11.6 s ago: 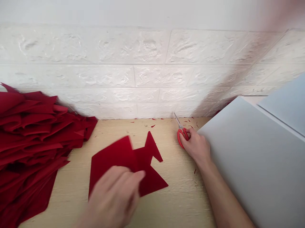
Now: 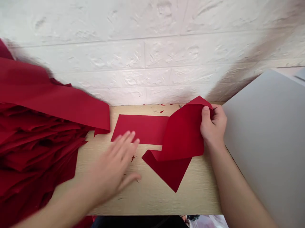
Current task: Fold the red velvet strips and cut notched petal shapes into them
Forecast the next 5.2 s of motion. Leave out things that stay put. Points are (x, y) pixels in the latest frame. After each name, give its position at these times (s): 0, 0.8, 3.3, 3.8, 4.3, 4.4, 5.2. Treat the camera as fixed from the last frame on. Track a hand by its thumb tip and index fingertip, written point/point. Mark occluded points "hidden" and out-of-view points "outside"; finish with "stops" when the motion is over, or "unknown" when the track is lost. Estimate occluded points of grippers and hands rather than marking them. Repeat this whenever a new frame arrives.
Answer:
long plain red velvet strip: (176, 134) (174, 136) (176, 148) (214, 159) (181, 143) (164, 148) (163, 164)
left hand: (138, 171)/(139, 145) outside/(206, 194) (105, 130)/(112, 117) (118, 136)/(129, 128) (149, 164)/(153, 148) (145, 161)/(147, 146) (134, 149)/(141, 138)
right hand: (205, 106)/(202, 108) (193, 109)/(193, 113) unknown

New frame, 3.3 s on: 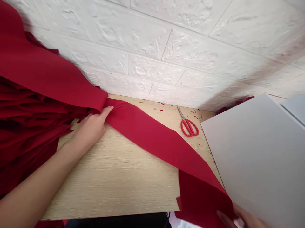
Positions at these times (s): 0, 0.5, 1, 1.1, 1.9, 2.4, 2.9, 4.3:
long plain red velvet strip: (174, 149) (212, 164) (187, 146) (167, 149) (161, 164) (165, 169) (164, 167) (155, 154)
left hand: (100, 120)/(110, 106) (115, 128)/(128, 122) (148, 162)/(152, 146) (144, 159)/(146, 143) (133, 145)/(141, 135) (119, 132)/(129, 119) (132, 127)/(132, 110) (125, 114)/(129, 111)

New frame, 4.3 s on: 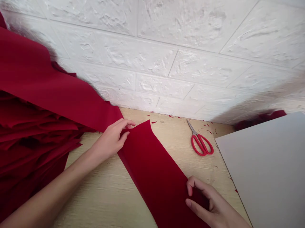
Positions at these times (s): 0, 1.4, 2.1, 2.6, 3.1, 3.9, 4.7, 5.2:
long plain red velvet strip: (160, 177) (189, 221) (154, 162) (168, 179) (158, 187) (150, 180) (154, 182) (160, 192)
left hand: (128, 131)/(133, 126) (140, 162)/(145, 160) unknown
right hand: (186, 196)/(190, 198) (166, 181)/(172, 148) (202, 122)/(200, 116) (199, 177)/(194, 186) outside (178, 208)/(173, 178) (182, 201)/(173, 178) (202, 198)/(202, 174)

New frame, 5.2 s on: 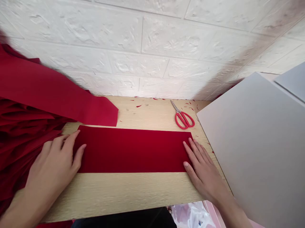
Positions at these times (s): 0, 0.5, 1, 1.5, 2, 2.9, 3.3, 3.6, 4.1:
long plain red velvet strip: (136, 151) (134, 146) (134, 146) (143, 139) (142, 139) (141, 141) (134, 144) (132, 145) (134, 140)
left hand: (85, 147)/(82, 123) (94, 149)/(103, 136) (169, 140)/(168, 131) (174, 138)/(173, 134) (179, 133)/(178, 138) (180, 130)/(181, 131) (182, 132)/(182, 136) (179, 134)/(183, 132) (177, 133)/(180, 128)
right hand: (185, 162)/(183, 142) (183, 152)/(184, 136) (185, 152)/(187, 137) (189, 136)/(186, 138) (184, 137)/(184, 139) (186, 134)/(187, 134) (186, 137)/(185, 138) (186, 137)/(187, 134) (185, 136)/(184, 136)

